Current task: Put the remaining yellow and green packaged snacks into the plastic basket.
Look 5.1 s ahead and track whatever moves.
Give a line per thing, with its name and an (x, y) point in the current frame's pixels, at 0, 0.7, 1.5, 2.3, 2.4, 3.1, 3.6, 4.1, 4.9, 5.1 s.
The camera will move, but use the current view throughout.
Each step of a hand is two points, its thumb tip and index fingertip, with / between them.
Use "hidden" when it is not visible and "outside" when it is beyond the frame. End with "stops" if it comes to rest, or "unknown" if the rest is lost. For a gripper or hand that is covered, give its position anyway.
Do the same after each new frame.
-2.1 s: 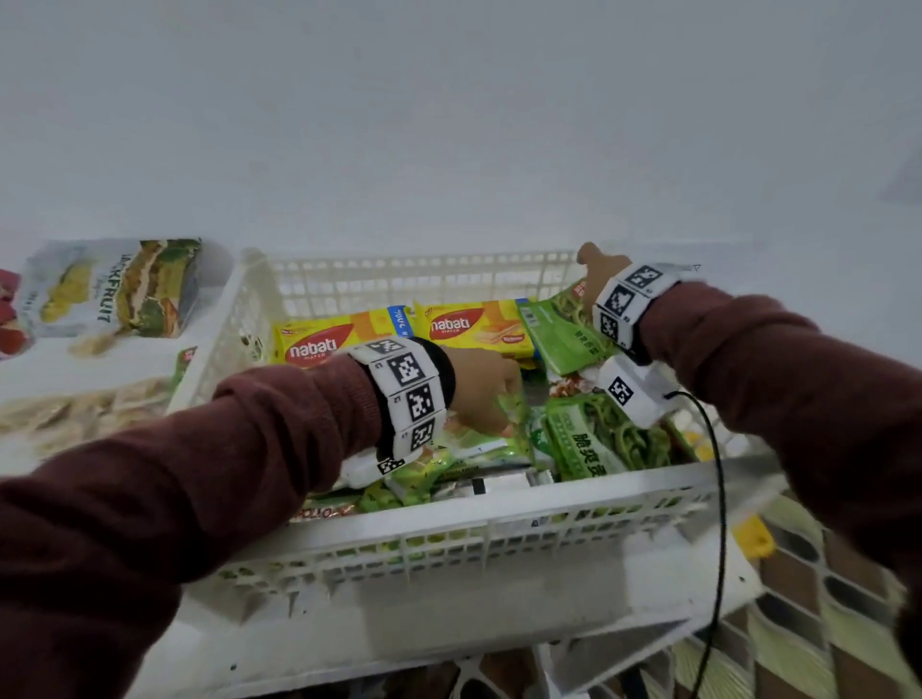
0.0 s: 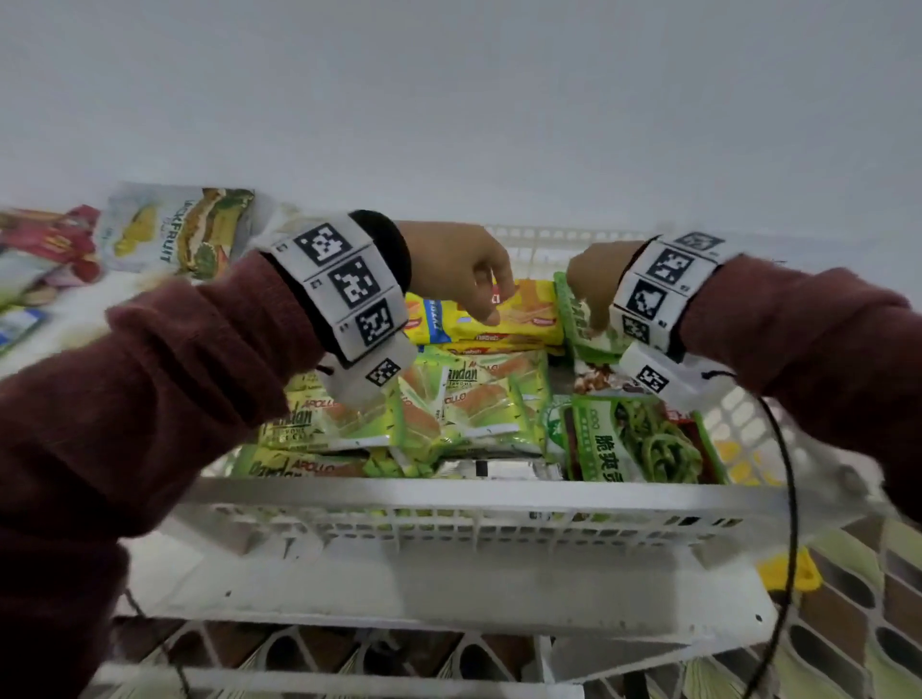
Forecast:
green Pandan cake packet: (367, 418) (366, 432) (337, 421) (365, 276) (364, 278) (437, 326) (510, 472) (477, 472) stops
green Pandan cake packet: (487, 396) (470, 398) (507, 383) (490, 361) (487, 371) stops
green Pandan cake packet: hidden hidden hidden hidden hidden hidden hidden (348, 436) (328, 290) (319, 273)
left hand: (504, 313)/(511, 290) (372, 423)/(405, 379) (410, 389)/(383, 391) (389, 265)/(383, 251) (390, 261)/(382, 237) (438, 315)/(455, 292) (509, 455)/(524, 455) (343, 428)/(377, 391) (331, 264)/(350, 258) (319, 247)/(340, 238)
right hand: (588, 314)/(586, 296) (500, 451)/(478, 435) (515, 351)/(488, 375) (476, 346)/(444, 335) (469, 350)/(439, 347) (537, 358)/(517, 374) (568, 306)/(535, 319) (382, 460)/(420, 434) (380, 444)/(391, 436) (381, 421)/(367, 413)

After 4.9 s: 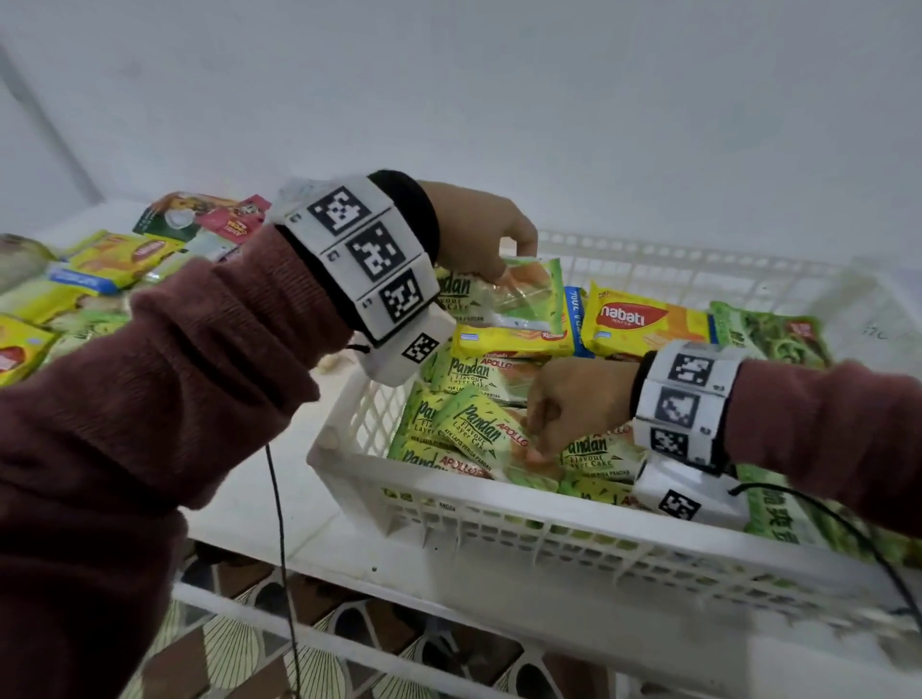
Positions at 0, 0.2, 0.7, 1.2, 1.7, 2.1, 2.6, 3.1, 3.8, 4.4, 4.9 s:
green Pandan cake packet: (606, 392) (606, 392) (606, 392) (606, 392) (588, 392) (598, 395) (618, 397) (650, 389) (623, 400) (633, 401) (633, 401)
green Pandan cake packet: (497, 295) (495, 279) (498, 323) (502, 392) (522, 403) (519, 400) (519, 393) (514, 393) (500, 382) stops
left hand: (510, 272)/(523, 266) (505, 255)/(519, 247) (503, 296)/(529, 300) (519, 410)/(542, 405) (503, 413)/(506, 409) (522, 414)/(521, 397) (513, 411)/(521, 383) (515, 389)/(543, 360) (521, 347)/(528, 304) (505, 345)/(534, 301) (553, 294)/(551, 249)
right hand: (526, 453)/(537, 447) (527, 430)/(514, 420) (519, 336)/(505, 327) (615, 339)/(594, 328) (635, 426)/(605, 396) (661, 433)/(640, 425) (640, 417)/(606, 382) (631, 372)/(614, 360) (650, 413)/(638, 403) (642, 373)/(602, 307) (649, 385)/(609, 310)

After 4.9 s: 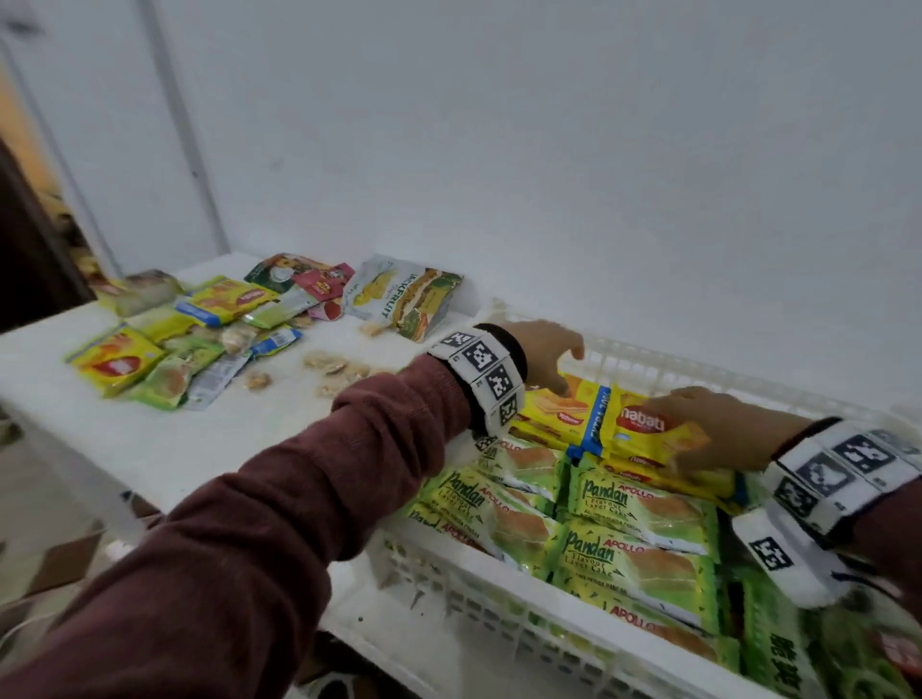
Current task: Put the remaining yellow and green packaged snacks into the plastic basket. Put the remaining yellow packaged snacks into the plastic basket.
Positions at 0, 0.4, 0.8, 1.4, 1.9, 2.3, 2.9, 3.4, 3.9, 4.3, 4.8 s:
yellow Nabati wafer packet: (115, 360) (115, 360) (115, 360) (146, 371) (165, 378) (172, 377) (172, 359) (179, 252) (408, 319) (520, 461) (500, 497)
yellow Nabati wafer packet: (166, 323) (166, 323) (166, 323) (166, 323) (189, 320) (189, 318) (190, 304) (174, 183) (417, 219) (565, 430) (551, 482)
yellow Nabati wafer packet: (223, 301) (223, 301) (223, 301) (216, 304) (246, 306) (245, 299) (255, 274) (263, 189) (589, 351) (737, 543) (724, 601)
yellow Nabati wafer packet: hidden hidden hidden (153, 282) (194, 281) (194, 282) (205, 249) (215, 136) (533, 231) (700, 449) (675, 481)
yellow Nabati wafer packet: hidden hidden hidden hidden hidden hidden hidden (232, 214) (480, 402) hidden hidden
left hand: (572, 388)/(579, 348) (443, 303)/(457, 269) (93, 343)/(104, 286) (127, 355)/(137, 308) (149, 344)/(178, 308) (150, 344)/(170, 322) (148, 326)/(179, 287) (151, 239)/(184, 201) (371, 310)/(417, 261) (524, 420)/(554, 377) (546, 346)/(568, 318)

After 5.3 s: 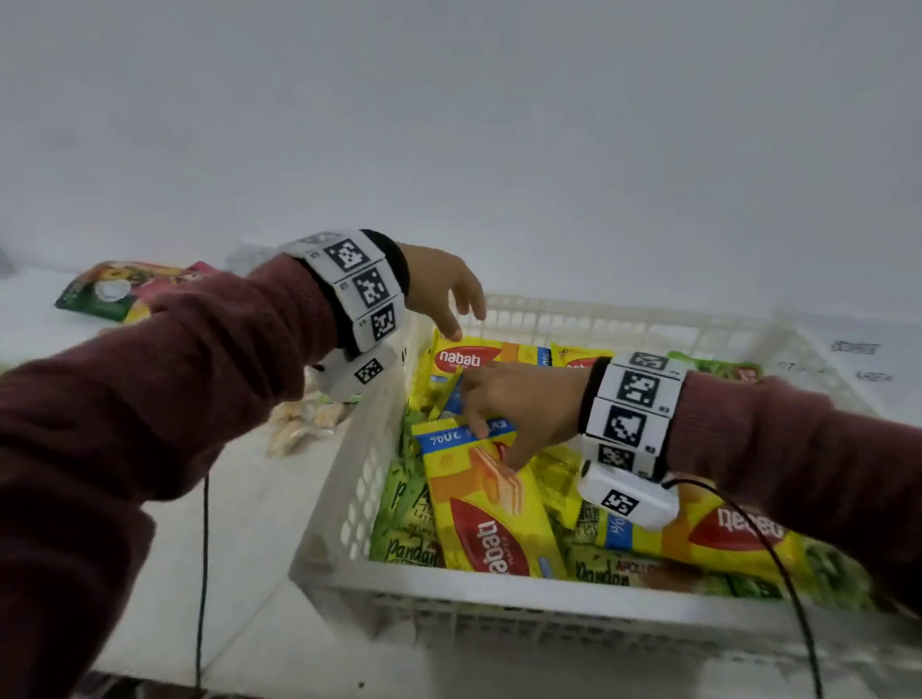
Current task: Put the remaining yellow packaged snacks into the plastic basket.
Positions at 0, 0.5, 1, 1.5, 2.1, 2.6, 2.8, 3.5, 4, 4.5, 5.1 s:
yellow Nabati wafer packet: (487, 504) (645, 441) (653, 309) (621, 364) (622, 378) (625, 380) (625, 380) hidden hidden hidden hidden
yellow Nabati wafer packet: (559, 483) (517, 458) (554, 345) (549, 372) (535, 351) (526, 353) (515, 355) (526, 411) (529, 371) (490, 359) (490, 359)
yellow Nabati wafer packet: (699, 526) (699, 526) (699, 526) (699, 526) (699, 526) (699, 526) (699, 526) (699, 526) (699, 526) (699, 526) (731, 542)
yellow Nabati wafer packet: (634, 425) (634, 425) (634, 425) (634, 425) (634, 425) (651, 465) (647, 489) (643, 371) (642, 374) (691, 393) (691, 393)
yellow Nabati wafer packet: hidden hidden hidden hidden hidden (616, 475) (616, 475) (616, 475) (616, 475) (578, 487) (640, 404)
left hand: (467, 336)/(485, 313) (514, 400)/(522, 374) (509, 340)/(501, 306) (502, 421)/(515, 353) (471, 382)/(524, 302) (536, 371)/(551, 281) (548, 352)/(514, 273) (492, 393)/(516, 360) (502, 393)/(490, 341) (633, 457)/(585, 443) (663, 514)/(667, 445)
right hand: (500, 472)/(468, 430) (636, 412)/(559, 346) (677, 297)/(672, 232) (639, 358)/(652, 325) (652, 424)/(610, 363) (708, 519)/(602, 423) (697, 524)/(590, 443) (650, 415)/(617, 342) (626, 418)/(601, 352) (606, 467)/(590, 441) (644, 420)/(574, 370)

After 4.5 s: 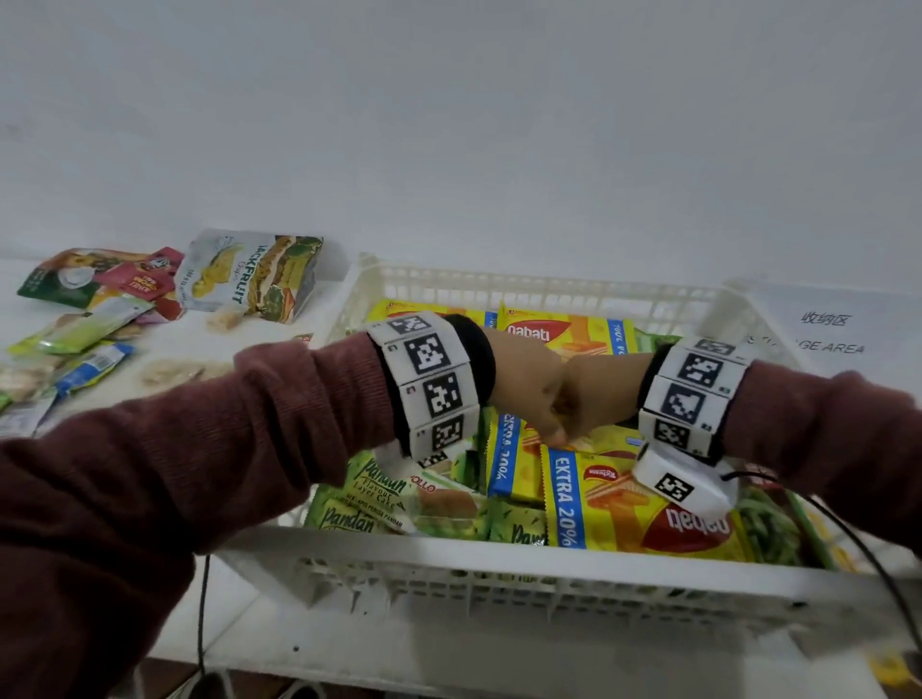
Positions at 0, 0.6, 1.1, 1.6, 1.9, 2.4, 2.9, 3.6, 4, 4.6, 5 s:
yellow Nabati wafer packet: (645, 512) (653, 505) (464, 357) (448, 437) (464, 451) (461, 421) (458, 407) (442, 402) (442, 402) (446, 413) (420, 406)
yellow Nabati wafer packet: (526, 458) (581, 374) (592, 326) (562, 426) (563, 435) (557, 419) (549, 415) (554, 411) (554, 411) (559, 419) (567, 420)
left hand: (567, 425)/(521, 413) (590, 480)/(604, 414) (408, 334)/(432, 310) (454, 413)/(483, 360) (440, 448)/(489, 392) (423, 460)/(468, 363) (435, 419)/(456, 386) (416, 487)/(442, 471) (429, 458)/(426, 450) (445, 422)/(463, 370) (397, 283)/(389, 263)
right hand: (549, 438)/(538, 414) (584, 389)/(514, 341) (628, 308)/(638, 284) (627, 452)/(534, 351) (596, 460)/(521, 393) (583, 467)/(542, 393) (560, 463)/(545, 391) (549, 496)/(495, 484) (551, 493)/(504, 476) (558, 454)/(509, 393) (554, 357)/(513, 341)

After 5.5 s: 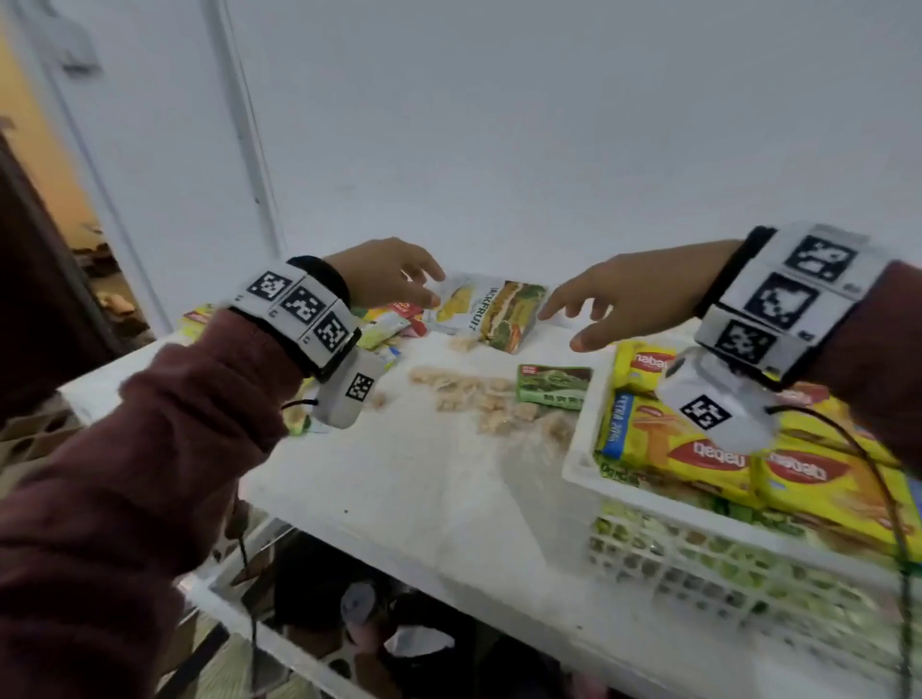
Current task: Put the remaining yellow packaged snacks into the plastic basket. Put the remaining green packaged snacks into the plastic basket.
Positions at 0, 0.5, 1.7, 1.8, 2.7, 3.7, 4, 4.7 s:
bunch of green Pandan packets: (290, 388) (290, 388) (311, 382) (310, 382) (306, 367) (317, 342) (335, 313) (586, 308)
yellow Nabati wafer packet: hidden (332, 359) (349, 351) (350, 350) (335, 315) (354, 305) (370, 284) (681, 331)
small clear-wrapped snack: hidden hidden (346, 362) (346, 363) (366, 326) (371, 289) (397, 255) (752, 265)
left hand: (440, 300)/(443, 281) (275, 402)/(273, 350) (279, 394)/(313, 341) (279, 390)/(310, 345) (275, 369)/(308, 343) (287, 335)/(326, 309) (308, 304)/(345, 281) (532, 303)/(587, 261)
right hand: (560, 343)/(532, 313) (356, 386)/(355, 335) (352, 378)/(320, 334) (356, 378)/(324, 337) (365, 333)/(361, 315) (367, 301)/(370, 282) (394, 273)/(397, 253) (735, 297)/(748, 264)

